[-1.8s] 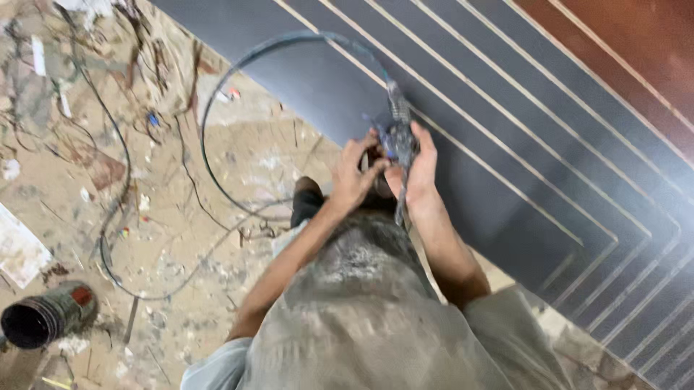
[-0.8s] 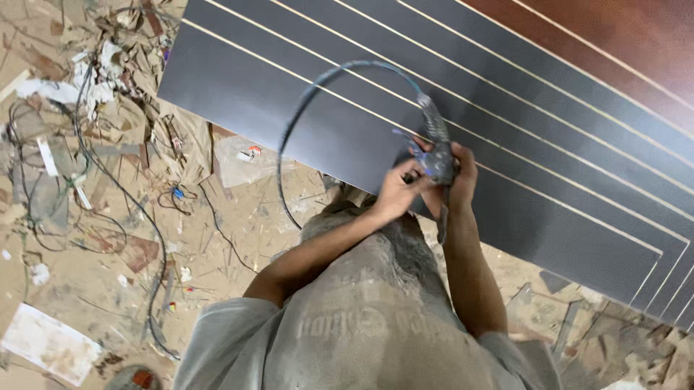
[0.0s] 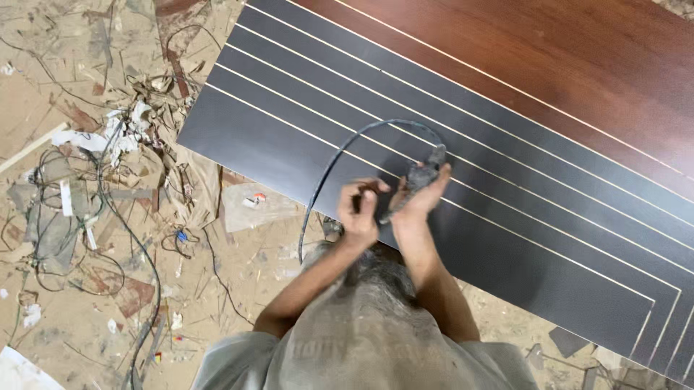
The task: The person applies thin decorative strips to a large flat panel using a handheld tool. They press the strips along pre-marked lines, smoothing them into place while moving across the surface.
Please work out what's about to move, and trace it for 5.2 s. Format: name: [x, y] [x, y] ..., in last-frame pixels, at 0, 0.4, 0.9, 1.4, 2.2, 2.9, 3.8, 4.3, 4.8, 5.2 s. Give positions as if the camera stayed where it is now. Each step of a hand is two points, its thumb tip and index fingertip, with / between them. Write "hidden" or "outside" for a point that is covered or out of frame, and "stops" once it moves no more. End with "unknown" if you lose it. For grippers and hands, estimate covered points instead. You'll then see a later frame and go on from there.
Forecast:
air blow gun with blue trigger and hose: [421, 177] [385, 175] [377, 191] [350, 166] [302, 121] [508, 268] outside outside outside outside
thin gray strip with dark end: [358, 202] [342, 202] [355, 218] [301, 215] [194, 161] hidden [382, 198] [372, 196] stops
left hand: [372, 190]/[372, 186] [342, 194]/[336, 191] [359, 211]/[351, 208] [324, 221]/[318, 219] [234, 116]/[226, 105] unknown
right hand: [450, 171]/[434, 164] [409, 158]/[399, 152] [395, 177]/[387, 180] [403, 289]/[396, 240] [293, 128]/[310, 134] [508, 273]/[516, 293] outside outside outside outside

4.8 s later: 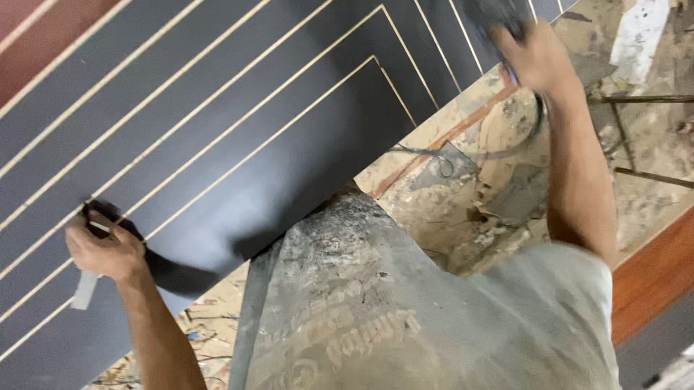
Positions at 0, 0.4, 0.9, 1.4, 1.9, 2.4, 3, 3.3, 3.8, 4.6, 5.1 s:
air blow gun with blue trigger and hose: [499, 16] [507, 124] outside [404, 65] [414, 19] [169, 88] outside outside outside [539, 102] [545, 68]
thin gray strip with dark end: [86, 287] [87, 288] [84, 284] [85, 280] [84, 277] [68, 342] [62, 363] [60, 365] [67, 381] [135, 304] [161, 284]
left hand: [91, 216]/[93, 219] [86, 218]/[83, 215] [89, 214]/[92, 218] [90, 207]/[91, 212] [100, 203]/[94, 200] [67, 267]/[51, 268] [42, 297]/[15, 306] [38, 300]/[13, 309] [16, 325]/[12, 324] [97, 224]/[99, 230] [112, 219]/[111, 218]
right hand: [497, 36]/[501, 49] [508, 134]/[513, 149] [447, 23]/[460, 39] [412, 81]/[435, 85] [411, 36]/[436, 38] [175, 103]/[208, 93] outside outside outside [542, 102]/[557, 119] [542, 76]/[552, 89]

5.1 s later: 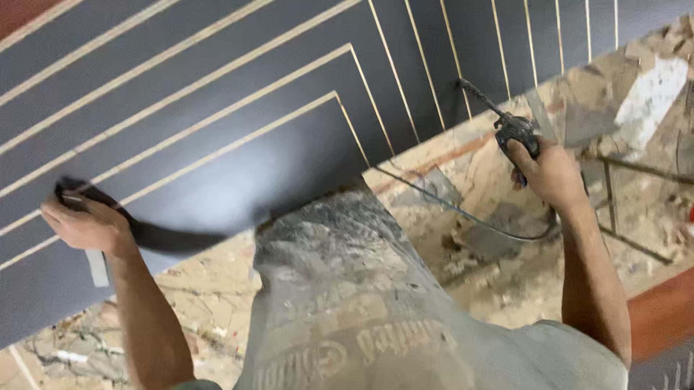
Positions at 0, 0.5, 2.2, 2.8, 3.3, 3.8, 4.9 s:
air blow gun with blue trigger and hose: [516, 134] outside outside outside outside outside outside
thin gray strip with dark end: [98, 265] [99, 258] [2, 339] [91, 226] outside outside [193, 93]
left hand: [59, 194]/[57, 193] [72, 176]/[66, 177] outside [105, 148]/[101, 150] outside outside [225, 14]/[211, 6]
right hand: [510, 142]/[520, 155] outside outside outside outside outside outside

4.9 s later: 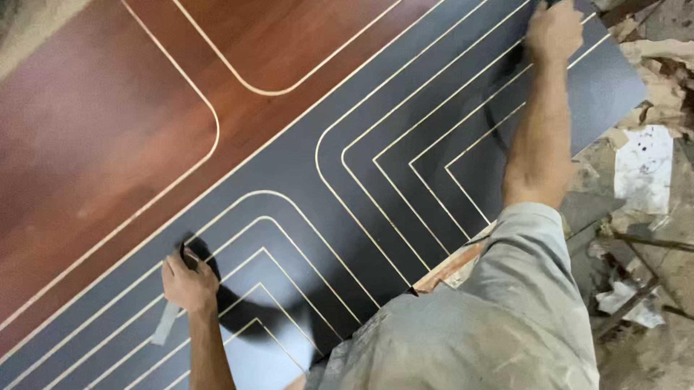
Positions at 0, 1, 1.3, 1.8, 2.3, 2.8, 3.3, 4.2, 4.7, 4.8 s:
air blow gun with blue trigger and hose: [542, 9] [436, 275] [485, 317] [427, 204] [447, 78] outside [583, 55] [480, 137] [407, 189] [406, 198]
thin gray strip with dark end: [167, 321] [176, 297] [171, 300] [211, 282] [218, 291] [219, 297] [222, 297] [234, 287] stops
left hand: [192, 253]/[181, 252] [205, 229]/[188, 222] [200, 230]/[185, 225] [246, 219]/[240, 212] [238, 233]/[230, 218] [231, 237]/[230, 226] [234, 234]/[232, 225] [259, 226]/[249, 214] [254, 217]/[247, 209] [255, 216]/[248, 208]
right hand: outside [434, 290]/[455, 286] [484, 337]/[508, 333] [431, 216]/[451, 210] [457, 88]/[471, 89] outside [571, 57]/[582, 77] [473, 144]/[496, 144] [415, 206]/[427, 196] [415, 221]/[429, 211]

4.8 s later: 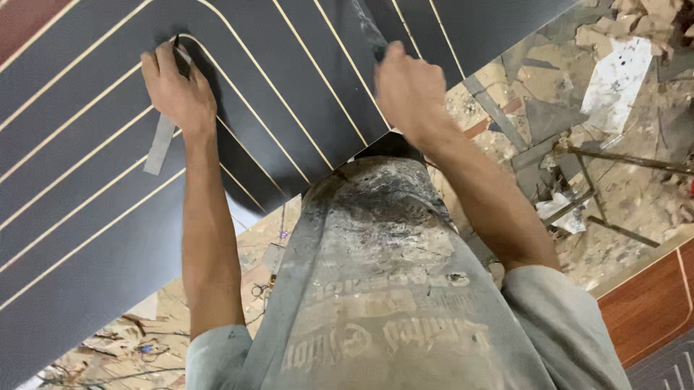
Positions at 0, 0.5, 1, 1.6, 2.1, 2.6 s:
air blow gun with blue trigger and hose: [377, 46] [466, 141] outside [447, 47] [468, 123] [460, 28]
thin gray strip with dark end: [161, 144] [158, 134] [162, 130] [159, 134] [155, 134] [147, 133]
left hand: [185, 60]/[172, 44] [185, 59]/[177, 45] [197, 48]/[180, 34] [191, 45]/[172, 33] [183, 52]/[168, 36] [176, 50]/[169, 42]
right hand: [385, 77]/[403, 66] [463, 157]/[487, 149] outside [433, 61]/[446, 71] [464, 138]/[486, 136] [455, 42]/[475, 43]

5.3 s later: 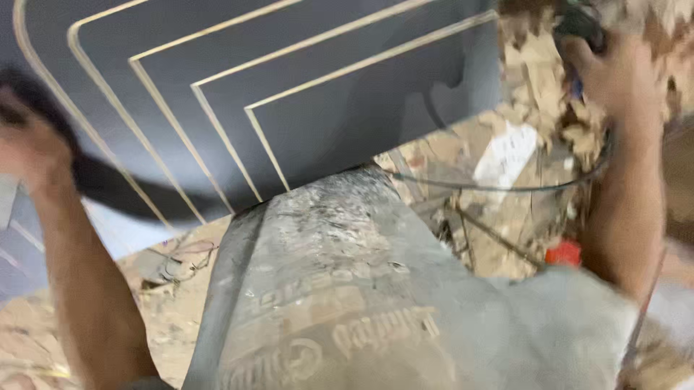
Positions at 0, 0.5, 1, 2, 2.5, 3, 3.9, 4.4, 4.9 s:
air blow gun with blue trigger and hose: [578, 30] [343, 120] [350, 141] [288, 129] [269, 119] [255, 93] [263, 94] stops
thin gray strip with dark end: hidden hidden outside [239, 125] [253, 118] [203, 66] [214, 70] [220, 65] [221, 68]
right hand: [562, 53]/[573, 65] [345, 137]/[375, 135] [338, 152]/[363, 149] [286, 143]/[297, 125] [294, 100]/[291, 89] outside outside outside outside

